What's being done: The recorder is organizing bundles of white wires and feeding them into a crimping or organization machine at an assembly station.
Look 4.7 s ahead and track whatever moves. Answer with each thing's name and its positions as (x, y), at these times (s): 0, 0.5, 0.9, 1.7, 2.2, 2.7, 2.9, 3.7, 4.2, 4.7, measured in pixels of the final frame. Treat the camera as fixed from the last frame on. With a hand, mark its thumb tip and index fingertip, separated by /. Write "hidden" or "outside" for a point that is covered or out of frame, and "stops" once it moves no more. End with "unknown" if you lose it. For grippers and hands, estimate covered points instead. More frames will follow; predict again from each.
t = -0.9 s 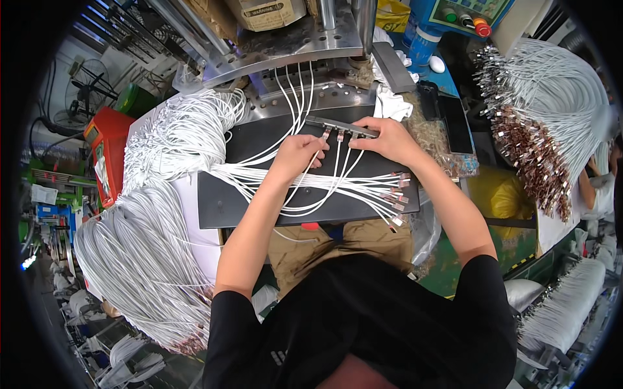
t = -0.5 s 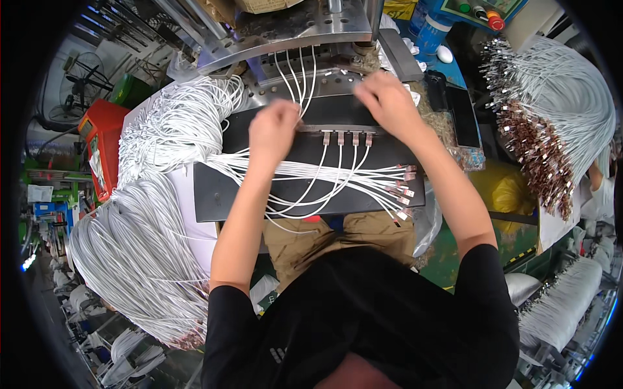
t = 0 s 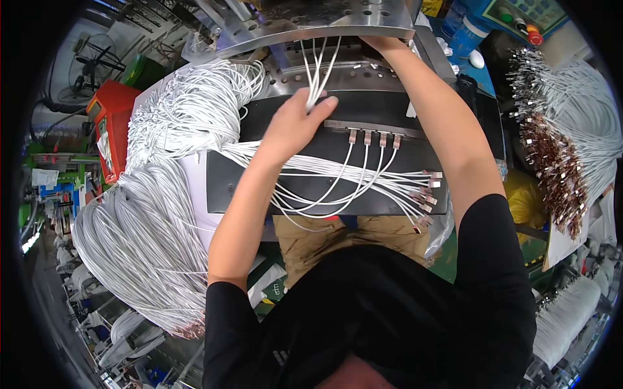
metal connector fixture bar: hidden (347, 72) (370, 94) stops
white ladder-shaped plastic runner: hidden (342, 91) (369, 108) stops
set of four white cables: (354, 185) (354, 185) (370, 154) (323, 108) (326, 110) (330, 108) (319, 115) stops
set of four white cables: (315, 89) (218, 128) hidden hidden hidden hidden hidden hidden hidden hidden
single white cable: (302, 227) (302, 227) (302, 227) (302, 227) (302, 227) (302, 227) (302, 227) (302, 227) (302, 227) (336, 201)
left hand: (326, 95)/(322, 93) (232, 139)/(231, 155) (374, 183)/(376, 168) (343, 57)/(337, 62) (318, 54)/(308, 33) (322, 46)/(314, 25) (306, 71)/(300, 56) (269, 213)/(276, 219) (267, 215)/(274, 217) (340, 223)/(334, 207)
right hand: (351, 24)/(354, 16) (371, 74)/(373, 62) (404, 129)/(400, 119) (352, 16)/(351, 12) (328, 54)/(336, 32) (346, 48)/(346, 35) (354, 60)/(353, 45) (417, 218)/(415, 210) (411, 220)/(410, 208) (358, 250)/(352, 244)

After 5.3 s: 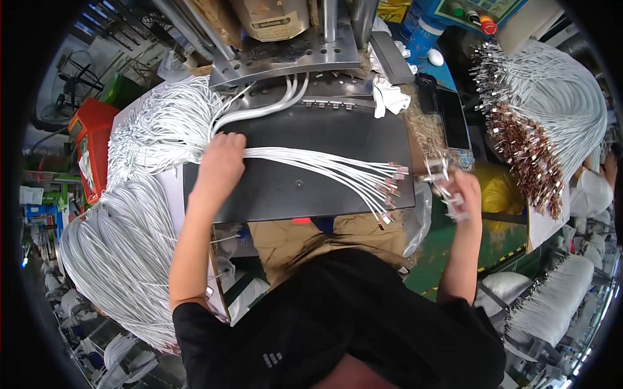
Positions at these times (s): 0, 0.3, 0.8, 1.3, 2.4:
set of four white cables: (267, 109) (286, 124) stops
set of four white cables: (311, 156) (313, 147) (315, 143) (314, 133) (304, 210)
left hand: (243, 157)/(249, 145) (252, 150)/(250, 146) (276, 150)/(276, 146) (274, 139)/(271, 134) (341, 160)/(348, 167)
right hand: (448, 175)/(434, 179) (438, 197)/(435, 197) (351, 145)/(345, 128) (367, 147)/(359, 134) (339, 146)/(331, 142)

